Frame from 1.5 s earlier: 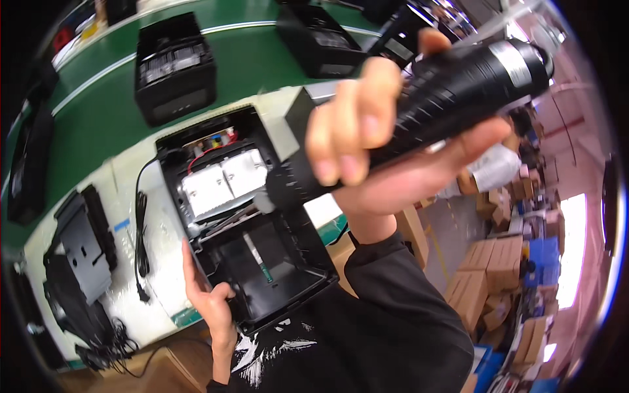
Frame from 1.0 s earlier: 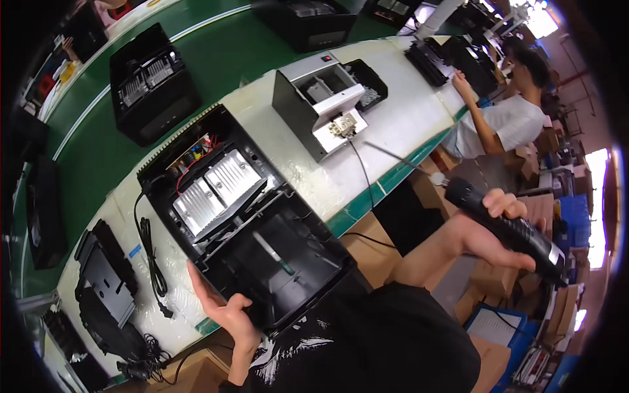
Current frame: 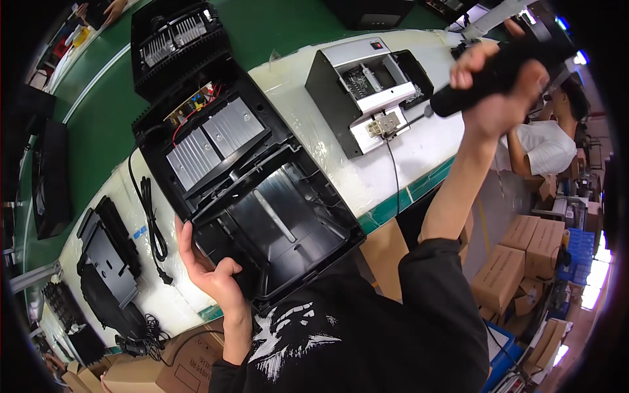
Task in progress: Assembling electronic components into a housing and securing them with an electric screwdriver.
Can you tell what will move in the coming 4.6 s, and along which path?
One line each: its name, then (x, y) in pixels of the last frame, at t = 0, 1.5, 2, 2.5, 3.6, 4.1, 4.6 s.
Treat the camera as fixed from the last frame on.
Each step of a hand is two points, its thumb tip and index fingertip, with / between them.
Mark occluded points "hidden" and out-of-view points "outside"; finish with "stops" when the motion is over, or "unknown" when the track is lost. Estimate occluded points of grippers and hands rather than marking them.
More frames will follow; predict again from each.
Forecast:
black electric screwdriver: (496, 74) (439, 273) (435, 274) (427, 280) (524, 165) (448, 34) (521, 106)
black housing with heat sinks and power cord: (246, 179) (249, 197) (251, 198) (252, 198) (243, 191) (248, 188) (243, 193)
right hand: (540, 74)/(493, 18) (450, 316)/(459, 286) (451, 296)/(429, 291) (473, 340)/(454, 261) (572, 228)/(539, 149) outside/(439, 1) unknown

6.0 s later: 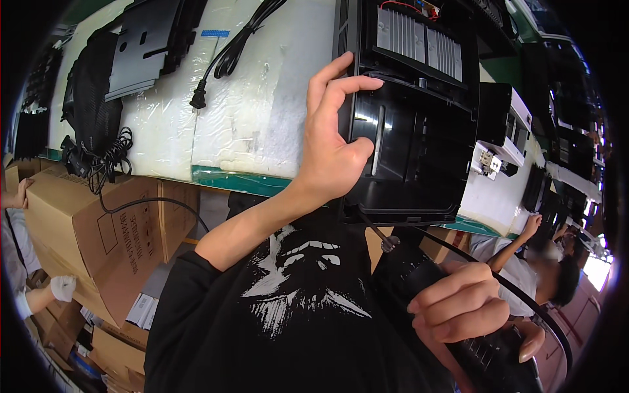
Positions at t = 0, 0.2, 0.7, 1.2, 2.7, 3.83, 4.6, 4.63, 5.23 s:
black electric screwdriver: (452, 314) (452, 311) (444, 312) (415, 297) (467, 186) (479, 189) stops
black housing with heat sinks and power cord: (411, 103) (408, 104) (411, 105) (414, 108) (369, 93) hidden hidden hidden hidden
left hand: (355, 137)/(378, 87) (355, 138)/(378, 88) (355, 136)/(378, 93) (358, 143)/(376, 101) (268, 50)/(266, 15) outside outside unknown
right hand: (420, 351)/(430, 348) (459, 341)/(462, 338) (447, 341)/(440, 336) (405, 338)/(392, 326) (482, 184)/(484, 192) (353, 113)/(378, 84) (343, 114)/(363, 95) (345, 114)/(364, 96) (341, 110)/(361, 94)

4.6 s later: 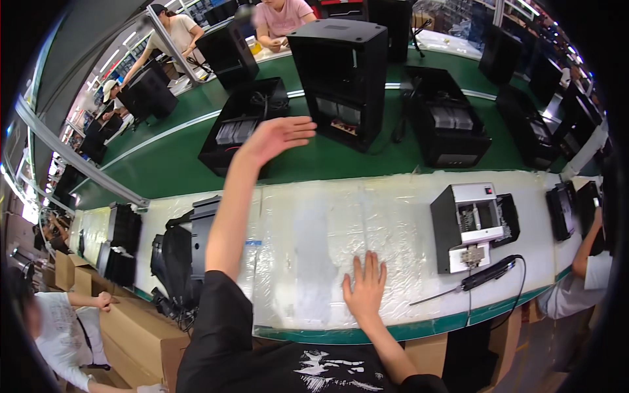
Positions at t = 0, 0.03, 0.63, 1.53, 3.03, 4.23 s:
black housing with heat sinks and power cord: (244, 126) (244, 126) (251, 129) (304, 248) (308, 270) (312, 275)
left hand: (293, 122)/(312, 120) (281, 125)/(297, 122) (235, 164)/(233, 147) (324, 325)/(317, 316) (359, 330)/(358, 319) (353, 329)/(353, 322)
right hand: (348, 277)/(358, 259) (350, 277)/(359, 259) (346, 275)/(356, 259) (401, 270)/(406, 255) (415, 363)/(412, 356) (380, 322)/(382, 323)

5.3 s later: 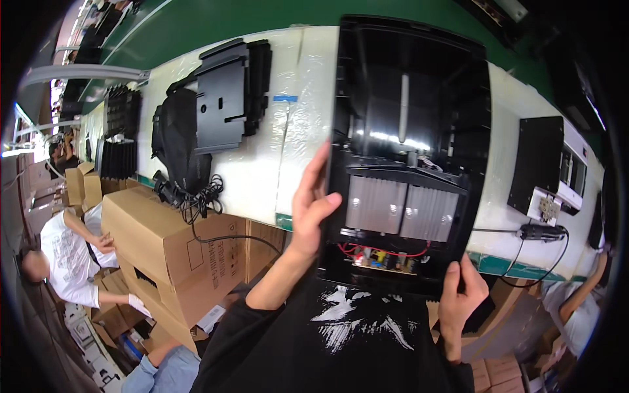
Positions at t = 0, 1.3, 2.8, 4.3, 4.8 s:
black housing with heat sinks and power cord: (405, 167) (391, 208) (410, 163) (409, 165) (406, 159)
black plastic divider plate: (221, 101) (429, 111) (415, 132) (395, 145) (403, 151)
left hand: (337, 194)/(325, 144) (387, 170)/(398, 137) (339, 161)/(334, 109) (337, 161)/(334, 111) (337, 166)/(334, 116)
right hand: (454, 260)/(461, 246) (490, 187)/(526, 140) (492, 164)/(485, 143) (445, 162)/(441, 144) (562, 223)/(568, 225)

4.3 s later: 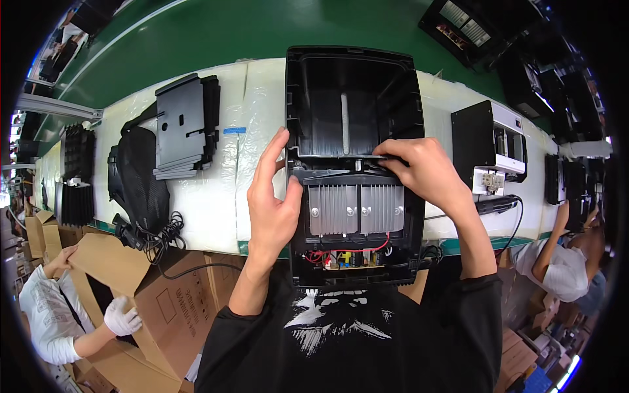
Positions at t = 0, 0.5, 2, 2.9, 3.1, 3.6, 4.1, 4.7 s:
black electric screwdriver: (494, 205) (490, 202) (560, 274) (562, 149) (564, 143) (559, 337) (518, 316) (497, 311)
black housing with heat sinks and power cord: (354, 172) (350, 167) (359, 158) (376, 155) (377, 159) (379, 159) (380, 161) (380, 165)
black plastic divider plate: (339, 157) (347, 161) (372, 142) (380, 134) stops
left hand: (289, 181)/(281, 135) (289, 185)/(282, 140) (305, 207)/(283, 144) (316, 193)/(302, 132) (319, 191)/(306, 130) (320, 186)/(308, 129) unknown
right hand: (386, 163)/(380, 149) (511, 189)/(518, 189) (568, 314)/(587, 263) (582, 133)/(563, 129) (575, 131)/(564, 129) unknown

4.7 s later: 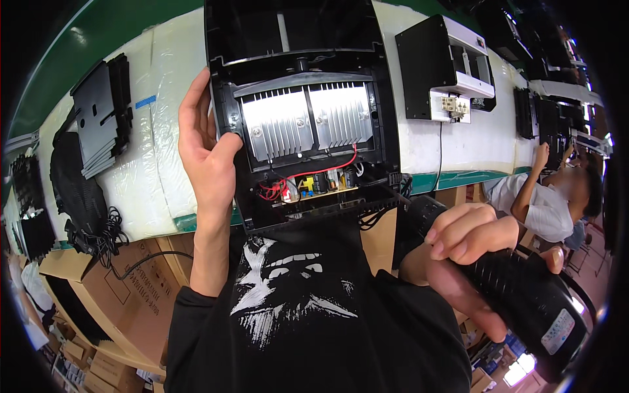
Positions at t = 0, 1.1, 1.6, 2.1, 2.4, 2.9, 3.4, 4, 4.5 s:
black electric screwdriver: (486, 270) (500, 260) (560, 238) (558, 189) (551, 84) (571, 128) (535, 348) (343, 327) (330, 316)
black housing with heat sinks and power cord: (303, 93) (306, 93) (305, 91) (308, 92) (306, 91) (302, 87) (297, 92) (287, 95) (284, 95)
black plastic divider plate: (297, 56) (300, 56) (301, 56) (307, 58) (299, 57) (293, 53) (287, 57) (275, 59) (275, 60)
left hand: (232, 135)/(207, 72) (237, 131)/(211, 70) (232, 136)/(208, 72) (230, 140)/(205, 75) (241, 140)/(211, 79) (246, 134)/(220, 78) (251, 130)/(224, 75) stops
right hand: (488, 355)/(566, 243) (506, 351)/(581, 246) (566, 305)/(587, 243) (578, 240)/(561, 176) unknown

